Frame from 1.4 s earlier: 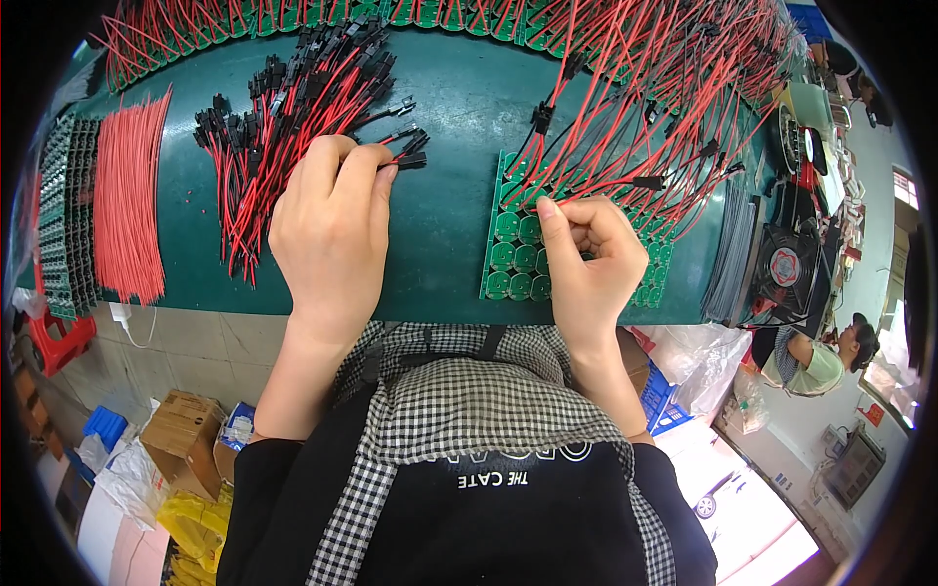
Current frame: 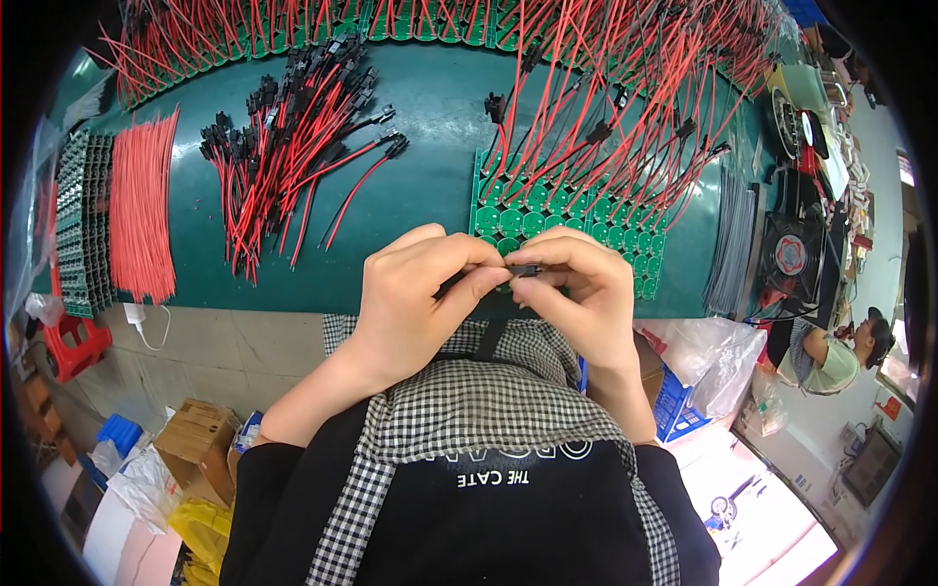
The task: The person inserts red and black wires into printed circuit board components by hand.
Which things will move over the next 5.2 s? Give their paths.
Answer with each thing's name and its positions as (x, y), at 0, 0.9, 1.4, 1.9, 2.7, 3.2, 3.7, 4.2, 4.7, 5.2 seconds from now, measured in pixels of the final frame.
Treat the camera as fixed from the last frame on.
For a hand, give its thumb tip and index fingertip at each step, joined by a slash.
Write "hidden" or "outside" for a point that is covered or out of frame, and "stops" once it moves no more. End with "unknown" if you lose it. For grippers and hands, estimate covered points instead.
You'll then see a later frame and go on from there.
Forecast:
red and black wire with plug: (476, 270) (565, 279) (591, 190) (581, 185) (586, 184) (577, 176) stops
red and black wire with plug: hidden hidden (322, 194) (345, 187) (438, 207) (496, 225) (536, 249) (571, 283) (613, 200) (612, 200)
red and black wire with plug: (356, 186) (356, 186) (356, 186) (356, 186) (356, 186) (356, 186) (356, 186) (356, 186) (363, 188) (403, 199)
left hand: (497, 274)/(486, 268) (504, 288)/(495, 269) (377, 180)/(363, 169) (360, 182)/(353, 178) (428, 222)/(425, 204) (449, 242)/(460, 223) (471, 261)/(486, 224) (504, 301)/(513, 242) (376, 188)/(366, 178) (395, 205)/(390, 191)
right hand: (519, 280)/(511, 254) (530, 282)/(529, 268) (547, 210)/(560, 218) (545, 207)/(556, 215) (540, 205)/(554, 219) (542, 210)/(554, 208) (544, 237)/(552, 224) (518, 297)/(517, 279) (567, 213)/(581, 220) (565, 210)/(578, 218)

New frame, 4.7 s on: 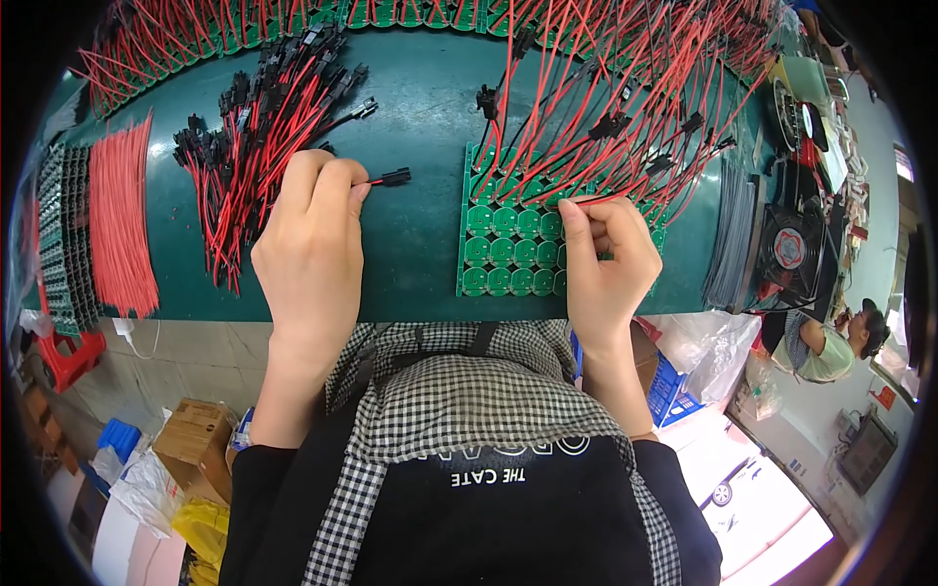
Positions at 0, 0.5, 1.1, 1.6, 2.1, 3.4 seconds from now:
red and black wire with plug: (349, 186) (391, 197) (543, 257) (627, 234) (637, 201) (629, 191)
red and black wire with plug: (283, 198) (283, 198) (283, 198) (283, 198) (319, 201) (373, 200)
left hand: (362, 185)/(351, 175) (383, 203)/(378, 188) (469, 271)/(491, 220) (443, 258)/(454, 201) (358, 186)/(345, 174) (397, 194)/(388, 189)
right hand: (565, 206)/(579, 214) (562, 203)/(577, 212) (529, 266)/(536, 248) (555, 246)/(566, 241) (588, 211)/(600, 214) (583, 212)/(598, 215)

